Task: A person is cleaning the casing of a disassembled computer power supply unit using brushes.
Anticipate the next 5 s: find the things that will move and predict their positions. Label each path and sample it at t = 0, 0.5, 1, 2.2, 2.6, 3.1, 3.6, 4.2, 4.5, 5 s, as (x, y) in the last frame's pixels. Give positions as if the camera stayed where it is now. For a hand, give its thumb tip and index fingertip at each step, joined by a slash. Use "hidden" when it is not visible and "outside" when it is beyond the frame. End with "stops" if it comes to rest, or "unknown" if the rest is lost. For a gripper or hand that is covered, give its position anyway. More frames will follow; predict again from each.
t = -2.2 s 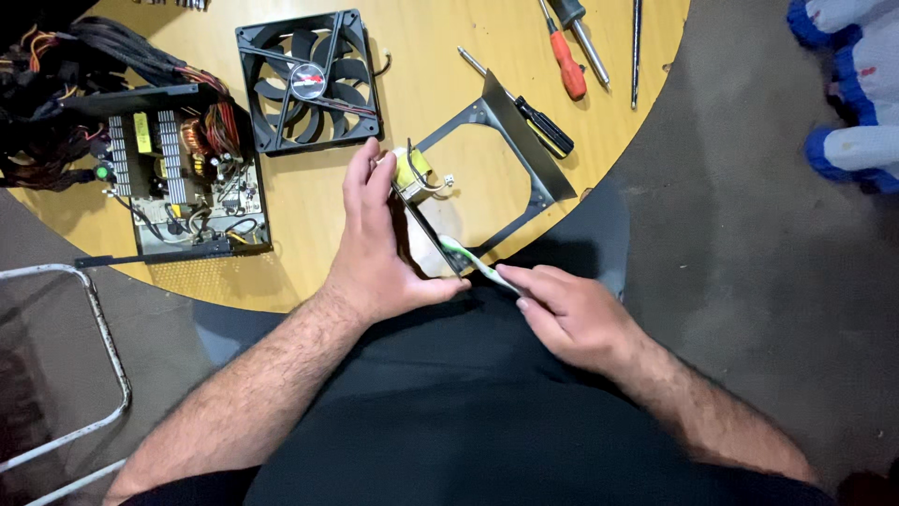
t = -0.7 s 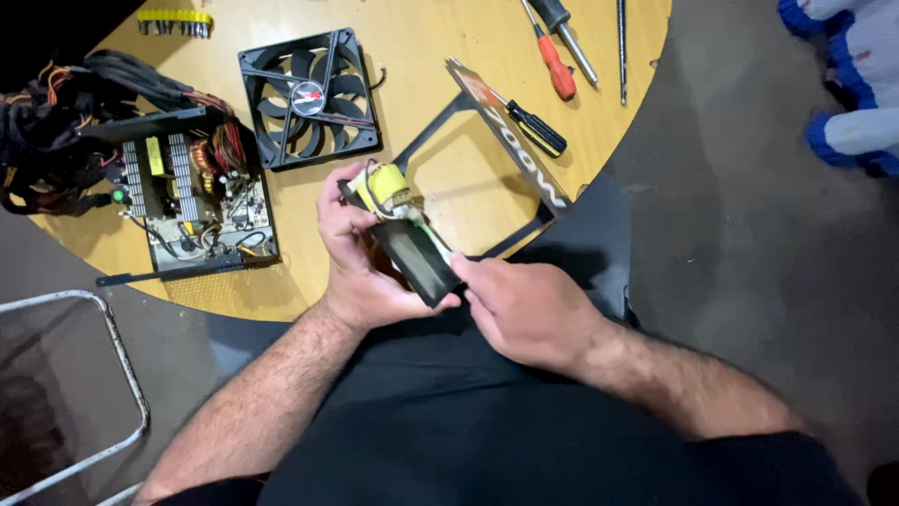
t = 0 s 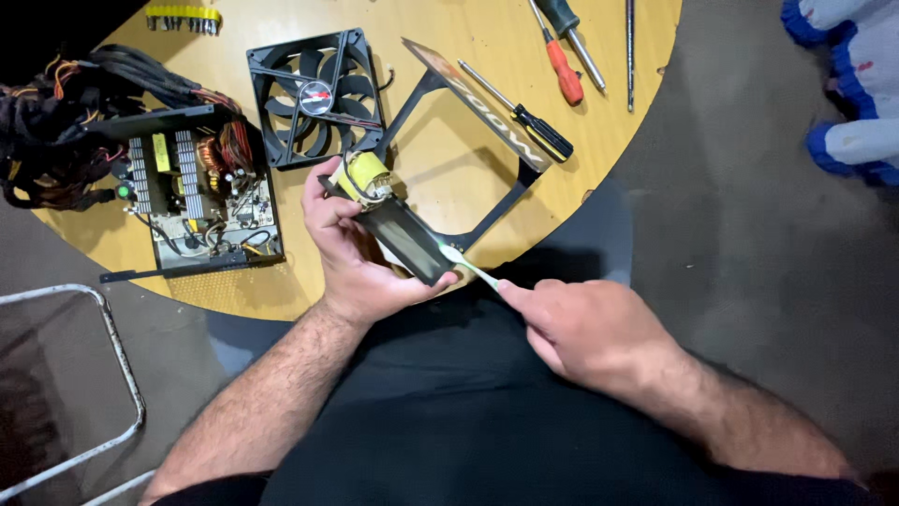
black metal power supply cover: (438, 169) (437, 169) (426, 159) (140, 181) (254, 185) (430, 204) (453, 197) stops
green and white toothbrush: (480, 274) (476, 265) (493, 253) (547, 219) (524, 175) (597, 224) (595, 242) (550, 226) (531, 217) (502, 160)
left hand: (457, 274)/(350, 214) (451, 267)/(344, 207) (446, 262)/(335, 203) (186, 360)/(88, 209) (236, 363)/(166, 228) (419, 311)/(333, 204) (456, 295)/(382, 185) (468, 296)/(389, 189) (461, 296)/(380, 195) (460, 301)/(376, 198)
right hand: (530, 319)/(506, 285) (520, 309)/(488, 272) (530, 300)/(519, 288) (519, 258)/(535, 296) (475, 221)/(475, 262) (591, 270)/(572, 252) (612, 272)/(620, 248) (574, 270)/(578, 234) (552, 253)/(559, 221) (528, 189)/(528, 187)

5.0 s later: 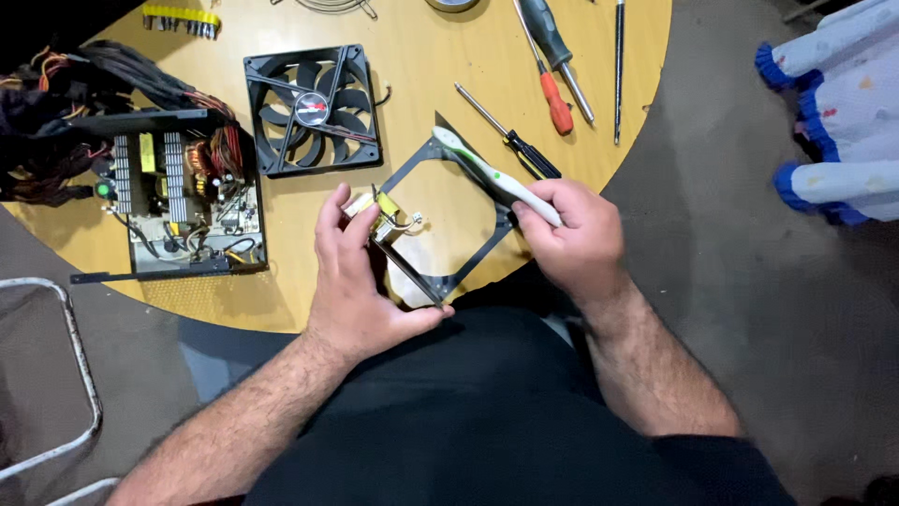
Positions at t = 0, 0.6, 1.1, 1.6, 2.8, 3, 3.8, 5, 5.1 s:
black metal power supply cover: (447, 214) (451, 236) (452, 244) (425, 229) (427, 250) (411, 252) (405, 260) stops
green and white toothbrush: (499, 177) (557, 235) (524, 180) (504, 181) (495, 161) stops
long black paintbrush: (618, 67) (618, 67) (618, 67) (618, 67) (593, 243) (512, 207) (467, 222) (460, 245) (456, 255)
left hand: (450, 314)/(375, 207) (415, 295)/(396, 245) (419, 309)/(408, 255) (408, 299)/(392, 249) (421, 336)/(413, 273) (412, 330)/(401, 270) (415, 341)/(404, 271) (414, 336)/(401, 265) (414, 334)/(401, 263)
right hand: (523, 207)/(523, 205) (573, 277)/(572, 257) (548, 219)/(542, 203) (523, 222)/(531, 203) (545, 266)/(536, 243) (434, 226)/(432, 218) (390, 235)/(391, 228) (402, 247)/(390, 242) (401, 251)/(394, 242)

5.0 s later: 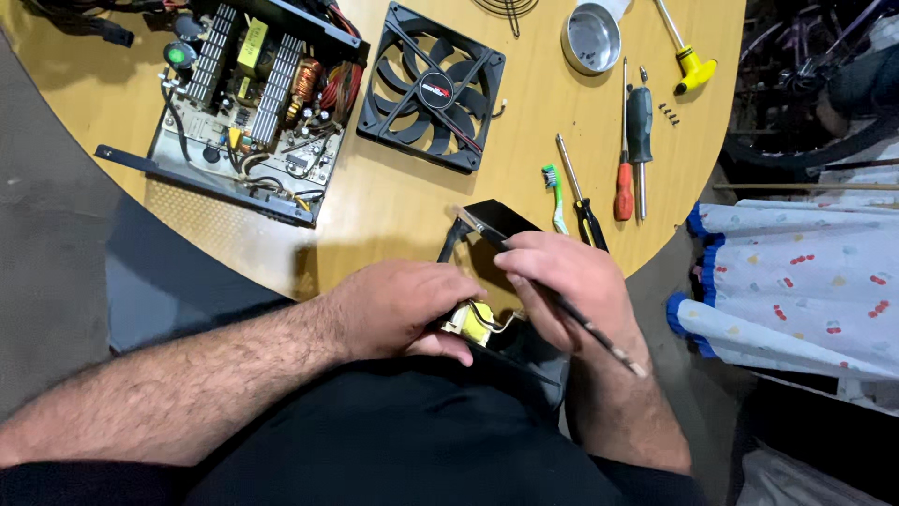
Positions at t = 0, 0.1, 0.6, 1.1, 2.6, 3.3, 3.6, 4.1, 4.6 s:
long black paintbrush: (555, 295) (542, 300) (695, 379) (674, 358) (674, 359) (663, 335) (662, 346) (657, 340) (600, 298)
left hand: (470, 363)/(488, 290) (472, 362)/(489, 288) (470, 351)/(482, 288) (466, 346)/(472, 283) stops
right hand: (512, 277)/(497, 266) (505, 279)/(495, 266) (633, 351)/(611, 342) (615, 329)/(604, 316) (608, 324)/(594, 323) (612, 310)/(597, 301) (604, 319)/(588, 311) (602, 311)/(591, 307) (545, 284)/(522, 279)

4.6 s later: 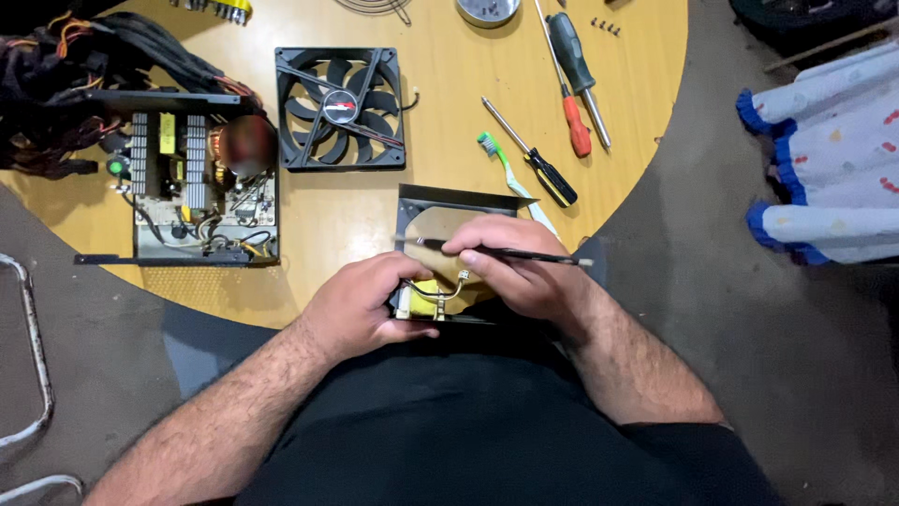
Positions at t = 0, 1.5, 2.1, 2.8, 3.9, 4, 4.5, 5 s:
black metal power supply cover: (452, 253) (444, 258) (485, 257) (430, 243) (440, 221) (440, 221) (433, 230) (428, 231)
long black paintbrush: (494, 252) (461, 252) (681, 248) (566, 233) (542, 258) (541, 256) (578, 209) (704, 267)
left hand: (437, 331)/(429, 273) (441, 331)/(431, 277) (444, 331)/(438, 270) (341, 253)/(407, 268) (353, 264)/(369, 234) (355, 272)/(368, 241) (388, 324)/(331, 189) (415, 327)/(347, 165)
right hand: (464, 253)/(447, 255) (424, 251)/(424, 246) (652, 293)/(656, 249) (479, 310)/(527, 242) (495, 282)/(507, 253) (494, 281)/(507, 252) (545, 277)/(539, 224) (607, 267)/(650, 262)

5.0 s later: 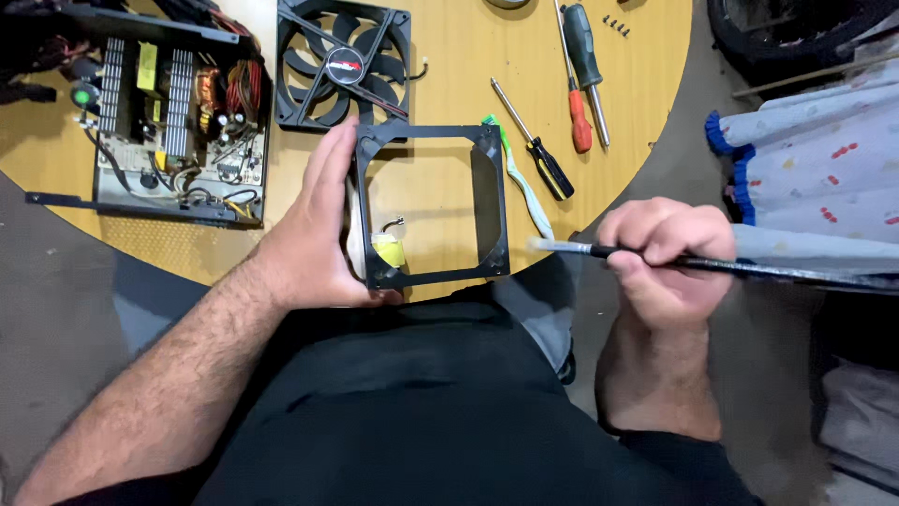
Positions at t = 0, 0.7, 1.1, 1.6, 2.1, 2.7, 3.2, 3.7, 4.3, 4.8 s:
long black paintbrush: (709, 264) (677, 250) (615, 309) (640, 273) (662, 287) (675, 275) (640, 251) (614, 184) (576, 174) (565, 184)
left hand: (406, 303)/(351, 125) (391, 312)/(358, 148) (395, 313)/(355, 147) (391, 314)/(359, 145) (389, 310)/(359, 144) (395, 314)/(361, 146) (397, 313)/(343, 130) (422, 307)/(342, 142) (417, 292)/(347, 149) (415, 299)/(347, 146)
right hand: (614, 257)/(657, 256) (550, 263)/(537, 258) (523, 267)/(525, 260) (534, 263)/(530, 268) (546, 268)/(536, 271) (548, 260)/(541, 268) (537, 248)/(526, 249) (541, 145)/(532, 128) (500, 142)/(493, 143) (500, 153)/(488, 150)

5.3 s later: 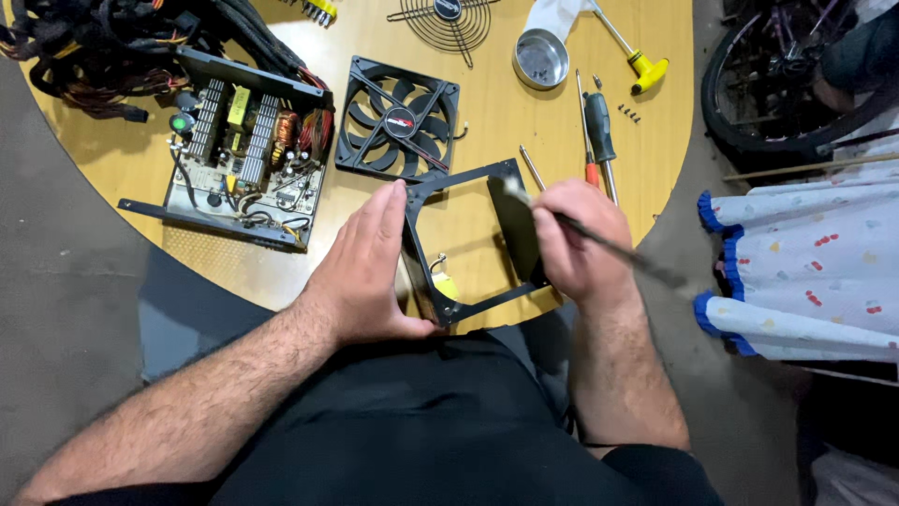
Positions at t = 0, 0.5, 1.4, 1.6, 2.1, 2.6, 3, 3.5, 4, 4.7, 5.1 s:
long black paintbrush: (596, 238) (610, 239) (642, 241) (553, 230) (537, 232) (513, 226) (527, 246) (521, 238) (522, 239) (534, 241) (603, 248)
right hand: (536, 211)/(530, 212) (550, 208)/(540, 208) (542, 221)/(531, 220) (483, 213)/(462, 208) (464, 209)/(452, 213) (455, 201)/(444, 207) (455, 217)/(448, 222) (457, 212)/(450, 221) (459, 212)/(452, 223) (463, 221)/(457, 235) (491, 256)/(484, 272)

